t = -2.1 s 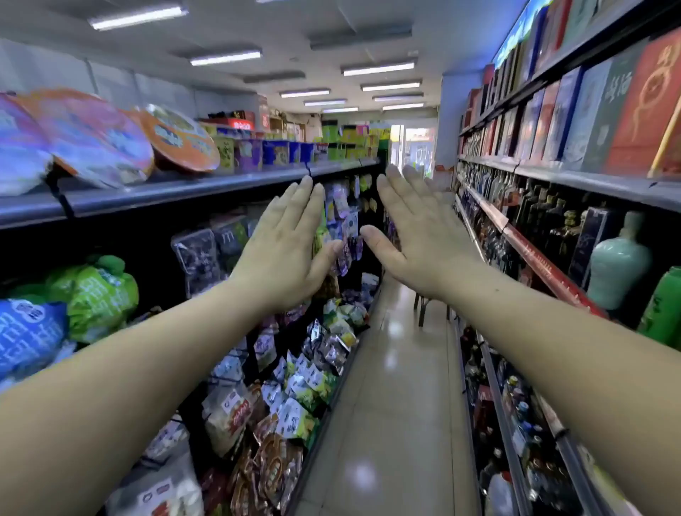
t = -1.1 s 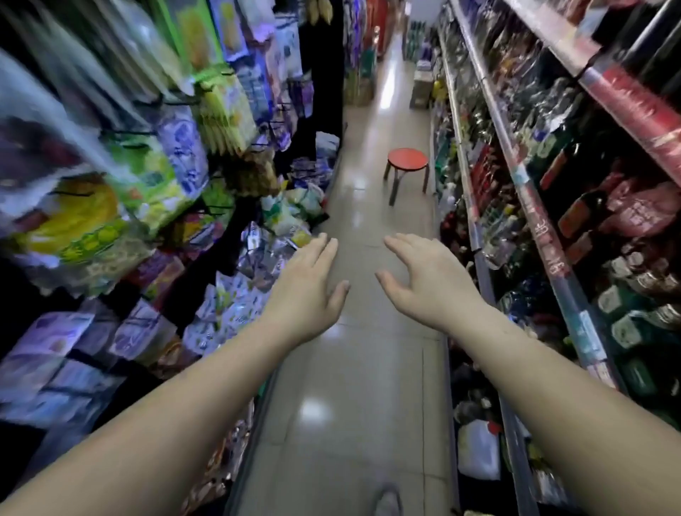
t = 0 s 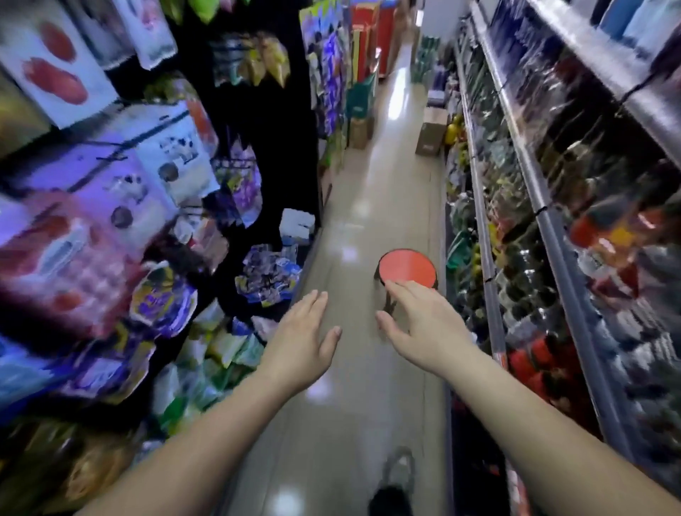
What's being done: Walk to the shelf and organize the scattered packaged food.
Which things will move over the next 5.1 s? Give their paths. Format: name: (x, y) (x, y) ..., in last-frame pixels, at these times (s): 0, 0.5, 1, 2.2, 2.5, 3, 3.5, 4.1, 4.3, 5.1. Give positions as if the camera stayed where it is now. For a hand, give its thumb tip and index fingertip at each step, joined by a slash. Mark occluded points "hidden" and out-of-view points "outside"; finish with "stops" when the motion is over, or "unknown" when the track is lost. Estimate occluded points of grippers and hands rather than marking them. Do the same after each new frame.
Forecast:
blue and white snack packet: hidden hidden hidden (292, 254) (292, 254) (291, 254) (290, 254) (281, 266) (277, 259) (276, 261)
left hand: (340, 315)/(325, 280) (338, 182)/(323, 170) (297, 131)/(284, 126) (288, 226)/(277, 234) (289, 249)/(278, 251) (291, 240)/(278, 239) (292, 260)/(279, 258) (281, 279)/(271, 283) (286, 266)/(274, 263) (286, 277)/(276, 278)
right hand: (384, 303)/(390, 278) (365, 173)/(366, 168) (314, 120)/(310, 119) (288, 224)/(280, 227) (290, 238)/(281, 239) (289, 238)/(281, 238) (286, 246)/(280, 246) (276, 268)/(271, 269) (275, 260)/(271, 260) (274, 261)/(266, 258)

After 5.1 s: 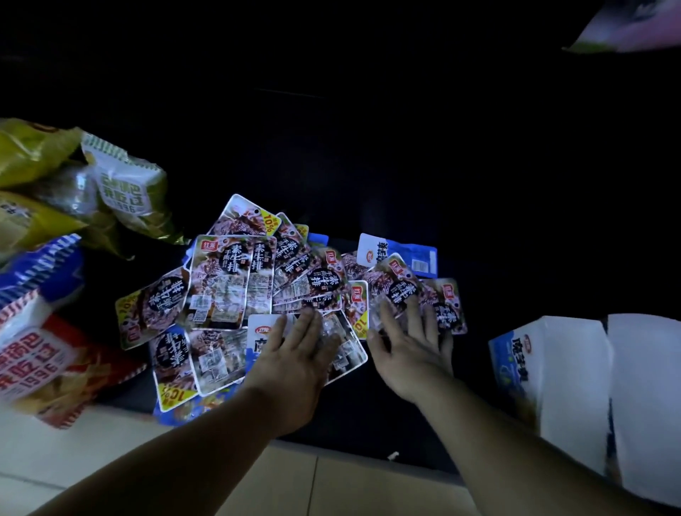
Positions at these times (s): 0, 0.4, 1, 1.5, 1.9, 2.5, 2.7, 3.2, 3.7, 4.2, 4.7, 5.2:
blue and white snack packet: (261, 346) (255, 372) stops
blue and white snack packet: hidden hidden hidden hidden hidden hidden hidden hidden (371, 371) (321, 321) (317, 325) hidden
dark brown snack packet: hidden hidden hidden hidden (315, 304) (324, 320) (361, 353) (368, 359) (412, 325) (427, 318) stops
left hand: (316, 384)/(323, 346) (374, 409)/(389, 367) (358, 352)/(381, 308) (357, 316)/(362, 274) (369, 352)/(394, 316) (352, 377)/(366, 334) (341, 371)/(358, 327) (348, 322)/(355, 293) (346, 374)/(383, 343) (321, 388)/(323, 349) (234, 356)/(245, 313) (235, 294)/(217, 255)
right hand: (372, 327)/(385, 297) (410, 350)/(418, 346) (390, 381)/(404, 324) (389, 369)/(389, 323) (386, 346)/(392, 302) (393, 350)/(394, 323) (377, 357)/(377, 322) (401, 356)/(407, 308) (406, 382)/(420, 324) (388, 369)/(396, 326) (316, 332)/(346, 308) (274, 291)/(298, 270)

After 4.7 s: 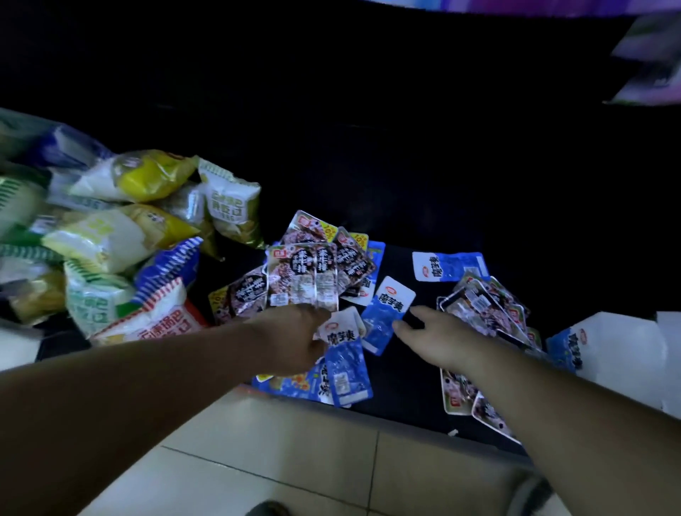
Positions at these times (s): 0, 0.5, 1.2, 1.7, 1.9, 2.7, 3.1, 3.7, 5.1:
dark brown snack packet: (292, 277) (296, 274) (336, 296) (333, 292) (334, 293) (325, 260) (409, 315) (449, 308) hidden
left hand: (324, 335)/(327, 303) (312, 290)/(296, 257) (298, 265)/(288, 231) (315, 270)/(322, 259) (321, 262)/(312, 243) (311, 237)/(304, 210) (373, 298)/(381, 292) (376, 346)/(389, 328) (251, 333)/(238, 304)
right hand: (389, 319)/(408, 302) (348, 286)/(363, 270) (342, 290)/(358, 265) (332, 292)/(350, 266) (335, 297)/(351, 269) (344, 249)/(351, 215) (405, 302)/(407, 257) (417, 345)/(407, 308) (356, 288)/(355, 266)

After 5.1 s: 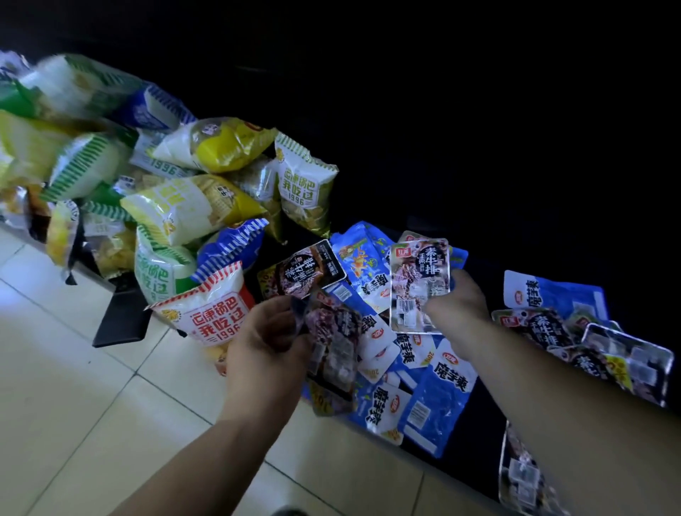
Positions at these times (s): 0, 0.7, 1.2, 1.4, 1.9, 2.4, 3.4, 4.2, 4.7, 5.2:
blue and white snack packet: (439, 398) (439, 398) (439, 398) (439, 398) (439, 398) (439, 398) (439, 398) (433, 395) (397, 358) (409, 387)
dark brown snack packet: (301, 272) (301, 272) (301, 272) (303, 274) (333, 286) (359, 302) (498, 404) hidden hidden hidden
dark brown snack packet: hidden (424, 270) (424, 270) (424, 270) (425, 256) (423, 249) (553, 391) (559, 388) stops
left hand: (306, 340)/(296, 305) (494, 390)/(491, 369) (396, 335)/(403, 318) (345, 310)/(325, 267) (349, 302)/(336, 275) (366, 323)/(357, 285) (458, 383)/(461, 351) (428, 436)/(440, 388) (372, 393)/(364, 341) (399, 366)/(399, 324)
right hand: (431, 305)/(433, 278) (598, 371)/(600, 370) (457, 318)/(471, 326) (415, 292)/(427, 274) (407, 278)/(436, 259) (396, 297)/(434, 244) (610, 375)/(598, 329) (487, 435)/(450, 360) (426, 407)/(426, 364) (395, 332)/(400, 302)

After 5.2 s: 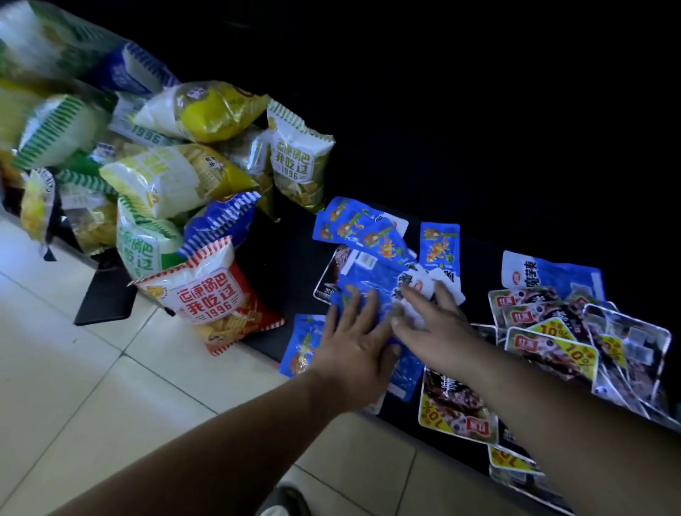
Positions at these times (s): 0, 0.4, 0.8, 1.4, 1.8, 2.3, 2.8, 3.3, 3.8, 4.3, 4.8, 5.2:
blue and white snack packet: (552, 277) (552, 277) (552, 277) (552, 277) (552, 277) (552, 277) (558, 279) (504, 262) (501, 261) (461, 249) stops
blue and white snack packet: (404, 367) (418, 353) stops
dark brown snack packet: (334, 273) (342, 267) (335, 254) (361, 265) (383, 290) (558, 420) (519, 401) (519, 401) (508, 400) (512, 378) hidden hidden
stack of dark brown snack packets: hidden hidden hidden hidden hidden hidden hidden hidden hidden hidden (568, 384) (550, 378)
left hand: (394, 346)/(395, 305) (332, 285)/(320, 262) (305, 265)/(309, 246) (323, 291)/(314, 262) (349, 270)/(345, 236) (562, 477)/(579, 436) (530, 409)/(526, 363) (429, 384)/(435, 350) (473, 300)/(493, 268) (457, 390)/(464, 348) (552, 406)/(540, 345) (522, 398)/(507, 341)
right hand: (391, 311)/(397, 282) (388, 305)/(408, 283) (388, 305)/(416, 281) (407, 282)/(422, 260) (404, 257)/(444, 223) (626, 360)/(638, 302) (580, 308)/(586, 274) (472, 297)/(476, 265) (485, 407)/(504, 328) (510, 395)/(522, 316) (572, 412)/(629, 340) (570, 404)/(567, 355)

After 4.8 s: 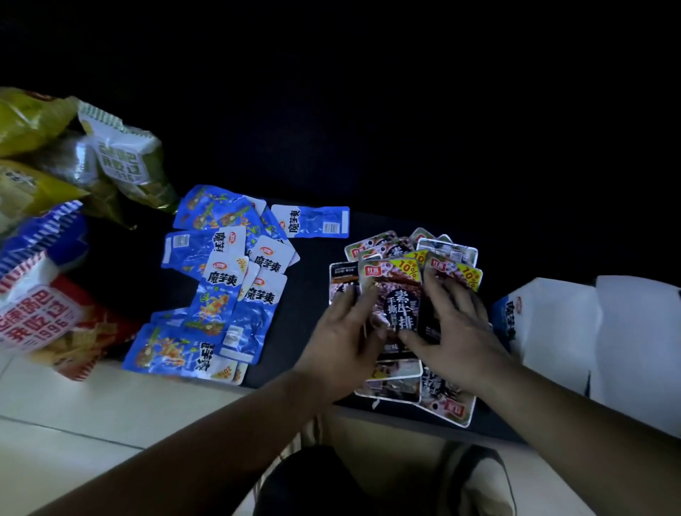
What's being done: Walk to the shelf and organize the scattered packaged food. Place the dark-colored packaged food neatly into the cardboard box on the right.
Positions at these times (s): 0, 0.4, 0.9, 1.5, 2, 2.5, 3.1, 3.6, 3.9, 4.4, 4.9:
stack of dark brown snack packets: (394, 312) (385, 311) (387, 316) (360, 313) (379, 308) (386, 289) (390, 291) (375, 287) (379, 256) (424, 229) (646, 342)
left hand: (384, 333)/(374, 286) (370, 334)/(356, 291) (361, 330)/(349, 295) (333, 306)/(329, 292) (343, 317)/(334, 290) (364, 288)/(360, 254) (370, 303)/(358, 254) (359, 302)/(362, 257) (360, 260)/(332, 204) (403, 251)/(412, 197) (644, 349)/outside
right hand: (399, 333)/(428, 264) (393, 326)/(393, 289) (405, 316)/(438, 274) (376, 298)/(399, 259) (386, 303)/(416, 249) (386, 275)/(422, 238) (395, 295)/(420, 248) (384, 290)/(412, 250) (399, 276)/(417, 216) (433, 246)/(441, 184) (680, 298)/outside

